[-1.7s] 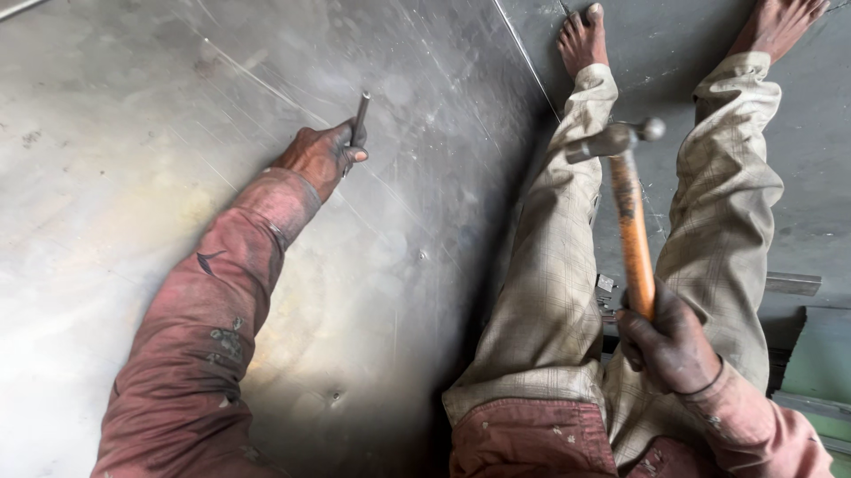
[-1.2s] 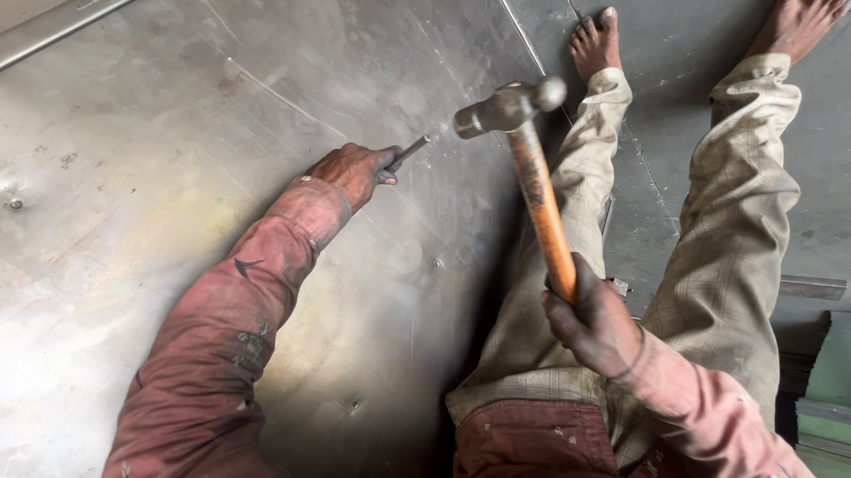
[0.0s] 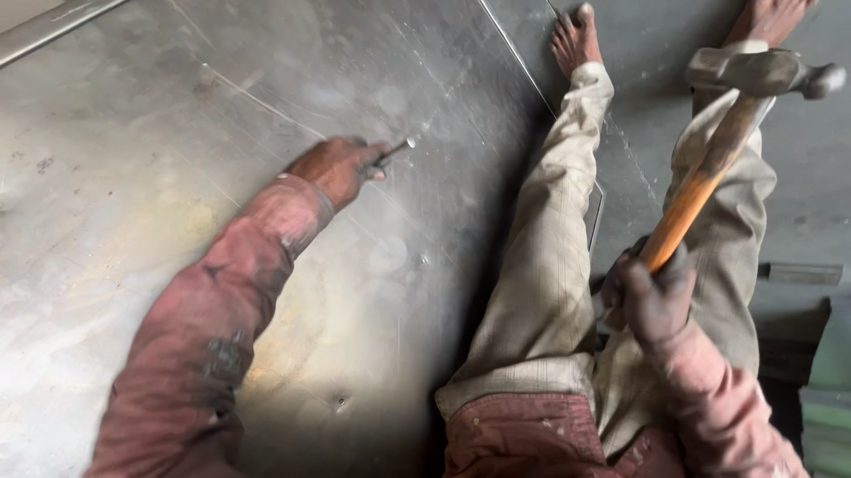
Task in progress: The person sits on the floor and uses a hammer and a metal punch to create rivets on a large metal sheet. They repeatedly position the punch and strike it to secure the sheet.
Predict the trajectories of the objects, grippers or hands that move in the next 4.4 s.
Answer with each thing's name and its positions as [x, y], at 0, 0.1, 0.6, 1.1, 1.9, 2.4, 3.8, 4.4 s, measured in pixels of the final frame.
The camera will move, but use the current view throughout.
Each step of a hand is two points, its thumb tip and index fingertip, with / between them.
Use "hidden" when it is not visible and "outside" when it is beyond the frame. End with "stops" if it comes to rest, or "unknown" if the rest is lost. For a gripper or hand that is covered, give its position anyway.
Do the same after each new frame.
ball-peen hammer with orange wooden handle: [709, 166] [693, 172] [651, 188] [653, 185] [662, 182] [659, 181] [656, 188] [653, 188]
slim metal punch: [386, 157] [372, 143] [389, 178] [359, 170] [333, 143] [319, 166] stops
left hand: [370, 169]/[381, 157] [362, 161]/[374, 149] [355, 179]/[381, 172] [349, 182]/[367, 167] [323, 174]/[336, 147] [319, 198]/[334, 185] stops
right hand: [632, 266]/[641, 260] [633, 254]/[642, 248] [619, 240]/[627, 236] [618, 234]/[625, 231] [626, 229]/[631, 228] [622, 224]/[628, 223] [619, 222]/[624, 221] [617, 222]/[621, 223]

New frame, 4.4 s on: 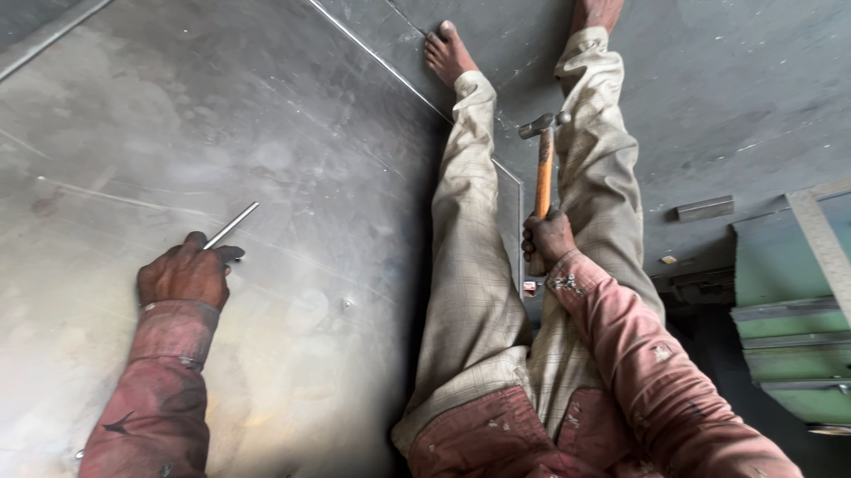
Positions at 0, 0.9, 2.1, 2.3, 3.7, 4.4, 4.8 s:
slim metal punch: [213, 240] [216, 241] [215, 243] [216, 243] [216, 241] [234, 230] [233, 228]
left hand: [223, 271]/[236, 258] [216, 264]/[231, 260] [225, 272]/[238, 259] [225, 273]/[238, 258] [226, 274]/[239, 258] [231, 250]/[230, 247] [233, 257]/[227, 250]

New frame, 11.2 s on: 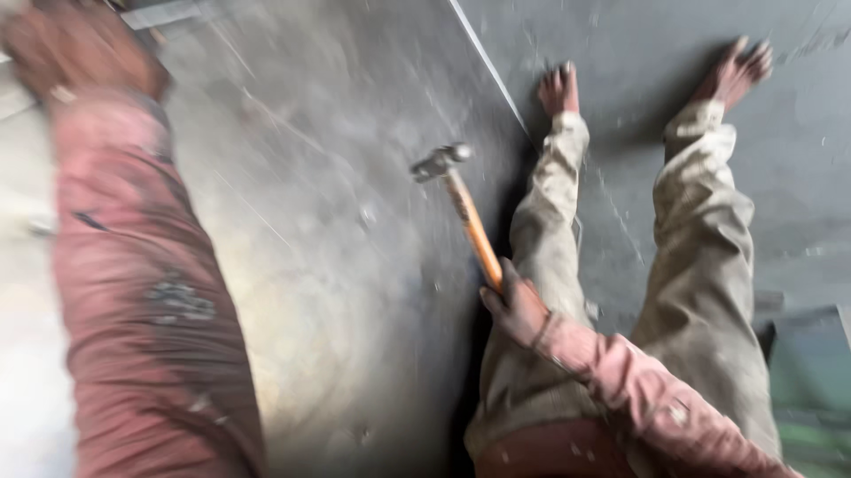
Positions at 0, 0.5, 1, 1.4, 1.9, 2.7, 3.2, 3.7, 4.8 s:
ball-peen hammer with orange wooden handle: [471, 223] [415, 130] [514, 112] [519, 128] [441, 122] [554, 179] [645, 115] [628, 163] [648, 179]
slim metal punch: hidden outside [266, 36] [267, 40] [302, 78] [300, 89] [271, 74] [270, 79] [222, 72]
left hand: [137, 42]/[90, 29] outside [273, 65]/[272, 60] [274, 65]/[274, 60] [291, 95]/[308, 72] [282, 103]/[302, 86] [267, 91]/[272, 80] [267, 73]/[266, 93] [212, 102]/[245, 103]
right hand: [498, 296]/[509, 281] [388, 212]/[393, 211] [492, 188]/[501, 181] [506, 206]/[516, 206] [474, 232]/[482, 222] [480, 206]/[476, 195] [601, 191]/[612, 184] [595, 202]/[603, 200] [614, 207]/[619, 207]

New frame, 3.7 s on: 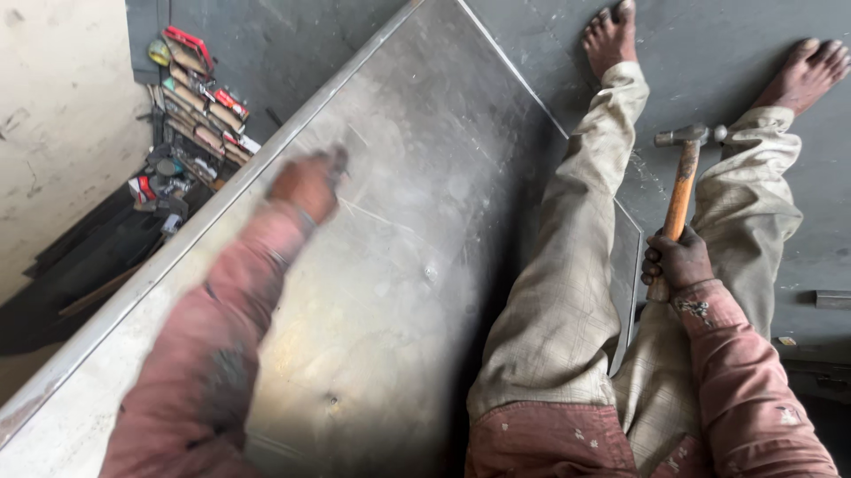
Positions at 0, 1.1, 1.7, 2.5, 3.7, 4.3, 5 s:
ball-peen hammer with orange wooden handle: [681, 195] [703, 210] [704, 213] [707, 215] [710, 211] [409, 225] [476, 231]
slim metal punch: [339, 162] [302, 165] [300, 167] [313, 166] [312, 160] [236, 145] [239, 139]
left hand: [337, 160]/[337, 172] [297, 191]/[321, 184] [298, 188]/[322, 186] [316, 186]/[309, 177] [316, 183]/[308, 171] [278, 165]/[244, 173] [281, 160]/[247, 169]
right hand: [648, 235]/[656, 232] [668, 239]/[673, 238] [670, 241]/[674, 239] [670, 240]/[676, 239] [668, 237]/[674, 239] [426, 284]/[425, 280] [547, 20]/[557, 5]

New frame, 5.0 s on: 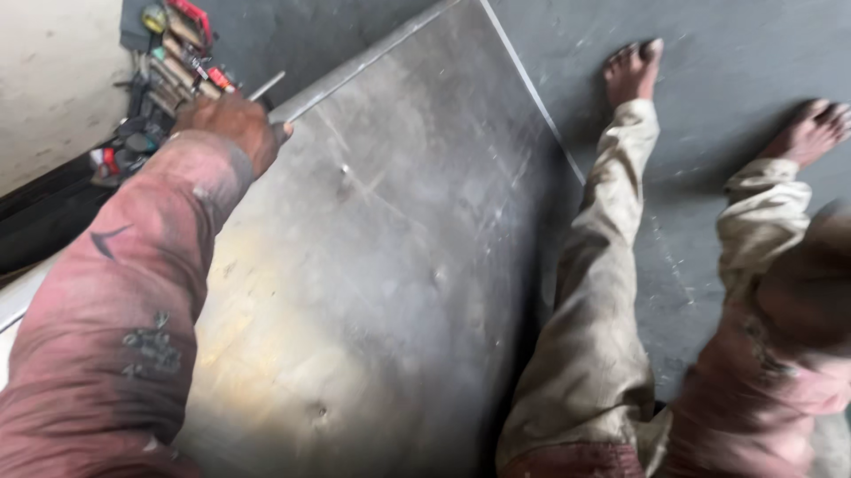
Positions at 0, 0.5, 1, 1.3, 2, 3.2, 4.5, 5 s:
ball-peen hammer with orange wooden handle: [497, 237] [557, 248] [417, 214] [605, 36] [683, 102] [585, 264] [639, 259] outside
slim metal punch: [247, 100] [251, 98] [248, 101] [249, 106] [420, 69] [527, 197] [544, 211] [543, 220]
left hand: [292, 130]/[248, 136] [297, 129]/[258, 132] [289, 130]/[252, 129] [289, 131]/[256, 134] [390, 95]/[422, 40] [527, 208]/[527, 202] [543, 219]/[540, 216] [536, 218]/[542, 219]
right hand: [606, 24]/[619, 9] [470, 211]/[473, 194] [442, 285]/[444, 268] [548, 133]/[566, 104] [641, 142]/[654, 140] [561, 301]/[565, 300] [640, 322]/[646, 316] [692, 301]/[686, 303]

